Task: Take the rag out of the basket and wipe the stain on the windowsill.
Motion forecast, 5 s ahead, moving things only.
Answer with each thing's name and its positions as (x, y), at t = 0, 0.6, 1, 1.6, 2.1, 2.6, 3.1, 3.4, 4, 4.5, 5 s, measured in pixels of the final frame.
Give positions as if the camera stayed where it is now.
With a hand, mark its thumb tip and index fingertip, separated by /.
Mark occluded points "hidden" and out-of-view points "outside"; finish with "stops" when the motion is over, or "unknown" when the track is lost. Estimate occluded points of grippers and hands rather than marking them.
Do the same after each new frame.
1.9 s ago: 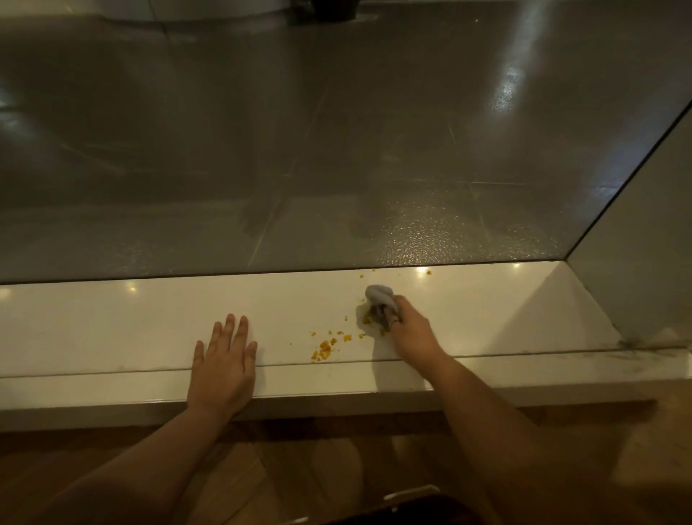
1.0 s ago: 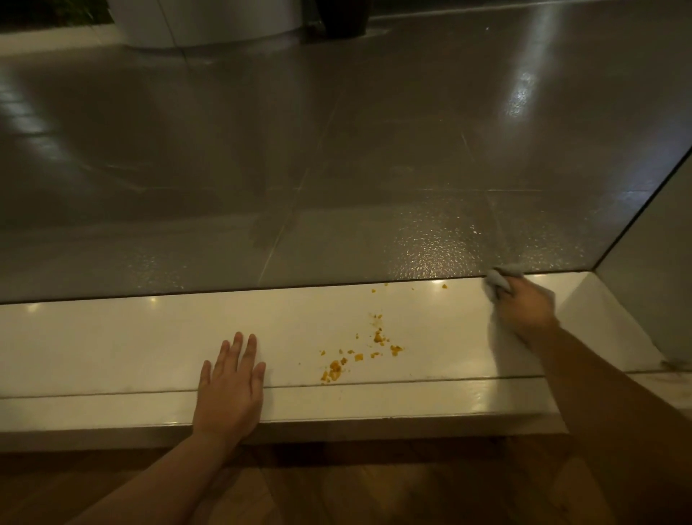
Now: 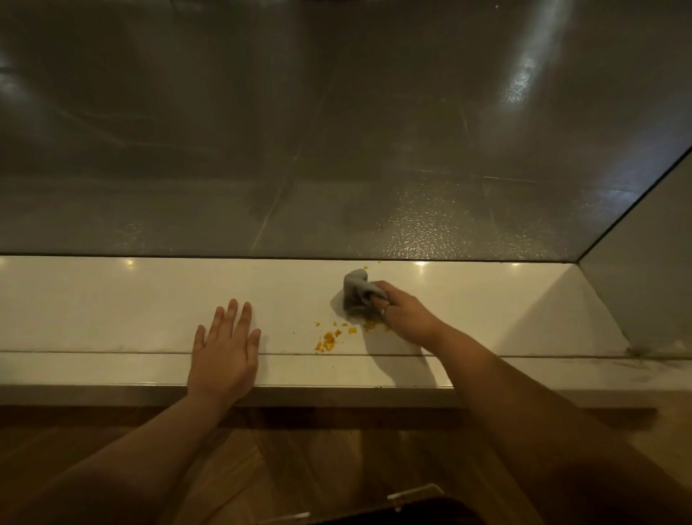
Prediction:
gray cloth rag: (360, 292) (391, 266) (338, 292) (421, 276) (461, 319) (423, 317) (385, 325) (366, 326) (378, 353) (360, 335) (334, 326)
left hand: (255, 330)/(245, 300) (255, 330)/(245, 298) (255, 330)/(244, 299) (254, 331)/(244, 302) (254, 333)/(244, 301) (254, 330)/(243, 301) (223, 362)/(245, 325) (277, 353)/(289, 308) (370, 376)/(401, 325) (404, 350)/(406, 318) (365, 349)/(375, 316)
right hand: (374, 297)/(361, 290) (384, 265)/(374, 261) (339, 309)/(321, 291) (439, 287)/(422, 258) (439, 340)/(441, 315) (404, 331)/(410, 300) (359, 333)/(378, 301) (333, 332)/(364, 304) (401, 353)/(408, 318) (405, 350)/(411, 321) (401, 360)/(407, 321)

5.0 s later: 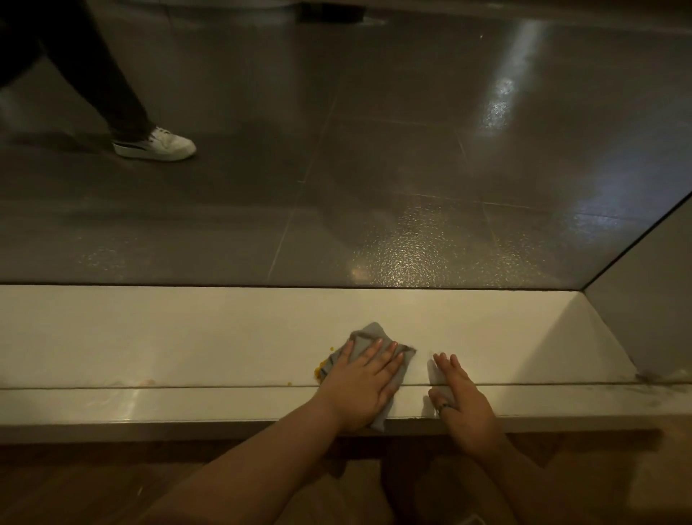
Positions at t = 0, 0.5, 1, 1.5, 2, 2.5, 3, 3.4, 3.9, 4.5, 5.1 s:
gray cloth rag: (368, 357) (360, 360) (366, 370) (340, 321) (241, 350) (302, 351) (348, 364) (353, 365) (357, 348) (318, 358) (272, 356)
left hand: (403, 382)/(405, 346) (362, 363)/(380, 333) (387, 421)/(386, 356) (343, 324)/(358, 313) (257, 349)/(255, 341) (313, 350)/(305, 337) (354, 363)/(366, 342) (359, 411)/(376, 358) (360, 368)/(373, 353) (300, 376)/(327, 364) (246, 360)/(277, 348)
right hand: (432, 390)/(435, 350) (431, 393)/(432, 352) (430, 391)/(431, 351) (432, 394)/(425, 355) (427, 395)/(422, 359) (430, 391)/(423, 356) (433, 392)/(424, 357) (438, 396)/(424, 356) (440, 393)/(424, 358) (437, 388)/(423, 360) (392, 370)/(387, 348)

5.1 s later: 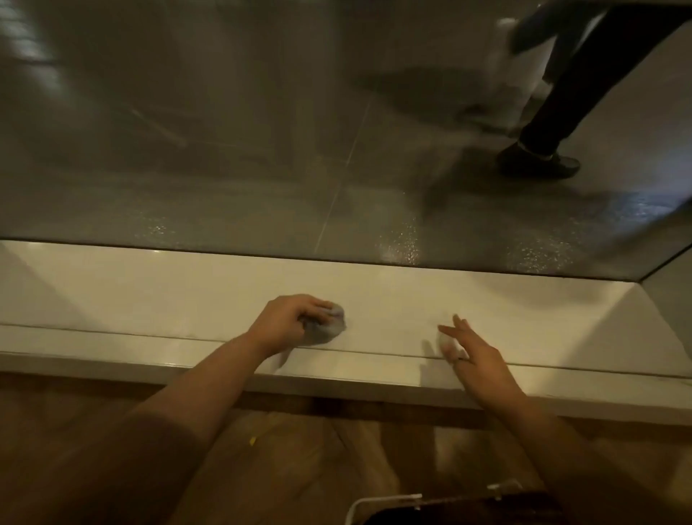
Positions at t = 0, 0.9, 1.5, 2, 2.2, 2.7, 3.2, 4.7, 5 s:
gray cloth rag: (327, 323) (401, 347) (511, 341) (504, 331) (528, 339) (516, 340) (507, 340) (360, 322) (328, 321)
left hand: (303, 324)/(331, 315) (393, 367)/(406, 329) (304, 332)/(292, 321) (231, 330)/(211, 309) (230, 332)/(213, 307) (230, 332)/(216, 307) (230, 332)/(215, 303) stops
right hand: (441, 342)/(436, 323) (393, 359)/(391, 358) (514, 348)/(526, 363) (506, 360)/(489, 320) (504, 354)/(498, 326) (504, 350)/(495, 323) (487, 334)/(505, 316) (354, 338)/(351, 299) (322, 336)/(320, 295)

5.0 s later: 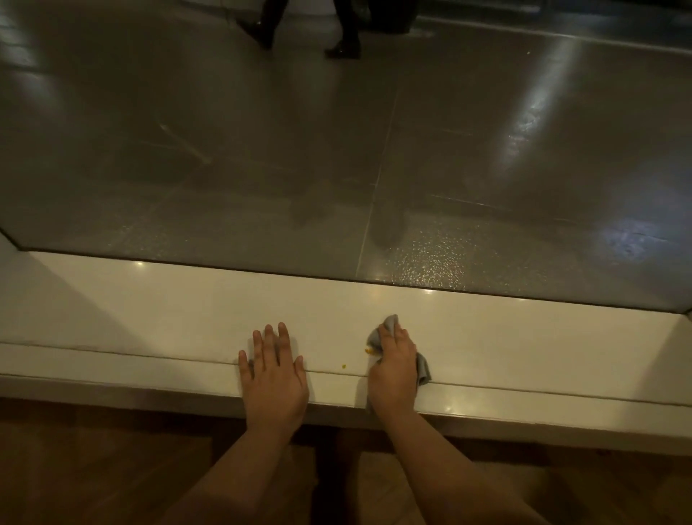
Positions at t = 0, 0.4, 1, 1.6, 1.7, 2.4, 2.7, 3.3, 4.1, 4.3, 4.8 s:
gray cloth rag: (396, 346) (357, 338) (415, 349) (386, 346) (386, 344) (336, 336) (341, 357) (320, 364) (296, 344) (297, 354) (287, 366)
left hand: (299, 355)/(278, 321) (298, 353)/(282, 333) (295, 349)/(281, 333) (295, 351)/(279, 335) (295, 351)/(280, 336) (292, 350)/(280, 342) (285, 360)/(279, 320) (287, 355)/(278, 322) (278, 377)/(281, 350) (296, 364)/(287, 349) (288, 383)/(286, 367)
right hand: (389, 362)/(385, 319) (353, 347)/(348, 317) (420, 352)/(421, 323) (393, 363)/(394, 325) (392, 364)/(395, 325) (316, 345)/(341, 320) (330, 379)/(338, 324) (295, 383)/(326, 323) (273, 354)/(303, 321) (286, 341)/(302, 320) (276, 359)/(300, 323)

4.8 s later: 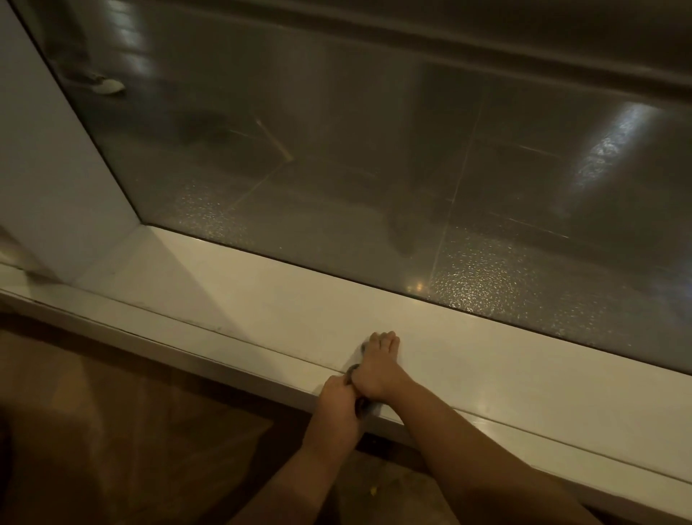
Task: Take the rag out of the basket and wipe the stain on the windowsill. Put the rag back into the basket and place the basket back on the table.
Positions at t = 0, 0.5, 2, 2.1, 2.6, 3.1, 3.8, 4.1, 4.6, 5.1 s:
gray cloth rag: (362, 377) (364, 382) (343, 402) (359, 408) (454, 443) (565, 479) outside outside outside outside
left hand: (365, 395)/(362, 378) (290, 409)/(288, 410) (273, 368)/(285, 353) (276, 371)/(288, 357) (325, 382)/(333, 366) (384, 416)/(377, 386) (447, 442)/(417, 413) unknown
right hand: (354, 369)/(377, 337) (345, 413)/(359, 337) (341, 401)/(318, 371) (355, 407)/(331, 378) (451, 449)/(421, 412) (555, 488)/(528, 442) outside/(653, 466) outside/(665, 466) outside/(675, 450) outside/(689, 452)

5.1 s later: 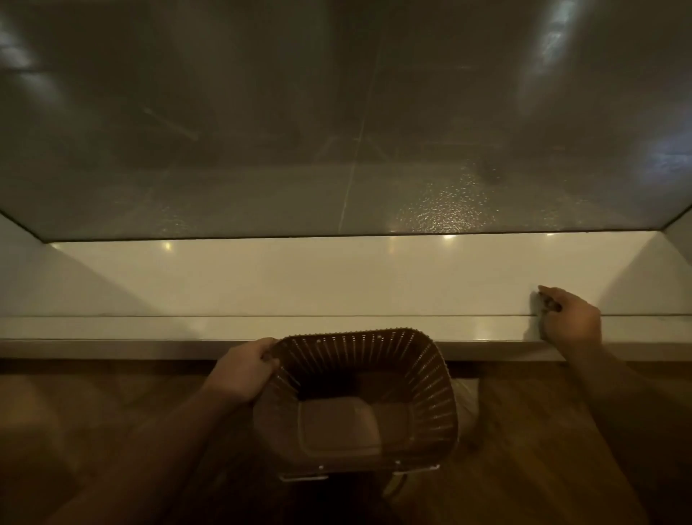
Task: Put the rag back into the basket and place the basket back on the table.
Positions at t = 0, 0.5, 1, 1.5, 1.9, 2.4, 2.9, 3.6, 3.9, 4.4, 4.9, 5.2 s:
gray cloth rag: (549, 304) (499, 303) (424, 307) (369, 370) hidden hidden hidden (313, 407) stops
brown plastic basket with white handles: (357, 403) (357, 401) (356, 399) (354, 404) (374, 417) (380, 424) (375, 423) (443, 417) (497, 474) outside hidden hidden
left hand: (278, 359)/(286, 347) (276, 358)/(285, 349) (276, 356)/(285, 349) (277, 351)/(285, 346) (289, 367)/(296, 362) (288, 368)/(304, 359) (288, 359)/(303, 356) (269, 325)/(274, 317) (271, 373)/(272, 348) (146, 396)/(101, 472) unknown
right hand: (548, 316)/(545, 292) (495, 313)/(490, 291) (432, 310)/(418, 293) (361, 351)/(333, 343) (322, 426)/(315, 416) (302, 434)/(319, 402) (327, 419)/(328, 398) (595, 322)/(599, 256) (691, 329)/(668, 336) (593, 378)/(586, 376) unknown

